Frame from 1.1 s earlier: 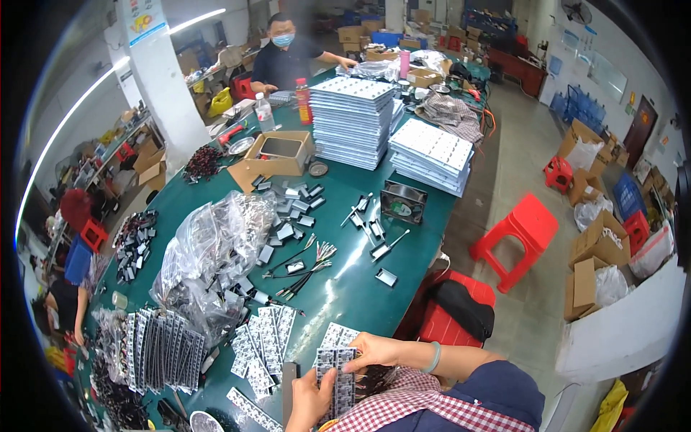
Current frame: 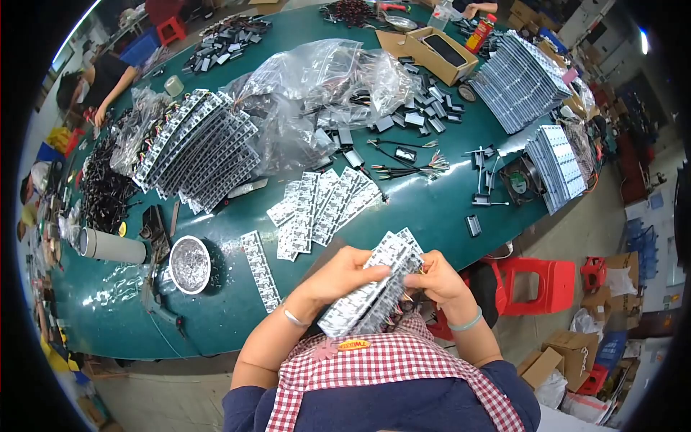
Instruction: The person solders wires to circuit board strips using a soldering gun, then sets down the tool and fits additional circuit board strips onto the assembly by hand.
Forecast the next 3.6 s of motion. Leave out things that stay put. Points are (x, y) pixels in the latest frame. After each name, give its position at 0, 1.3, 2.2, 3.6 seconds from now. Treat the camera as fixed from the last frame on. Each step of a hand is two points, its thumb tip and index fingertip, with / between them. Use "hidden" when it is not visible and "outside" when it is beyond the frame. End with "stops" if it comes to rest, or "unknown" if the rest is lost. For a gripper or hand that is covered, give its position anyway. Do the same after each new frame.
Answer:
wired circuit board strips: (370, 286) (174, 135) stops
wired circuit board panel: (388, 256) (388, 256) (382, 265) (379, 295)
left hand: (381, 260)/(371, 273) (166, 133)/(186, 131) (364, 263)/(361, 251) (390, 258)/(398, 267)
right hand: (402, 276)/(399, 272) (411, 261)/(428, 240) (394, 267)/(414, 252) (402, 293)/(394, 281)

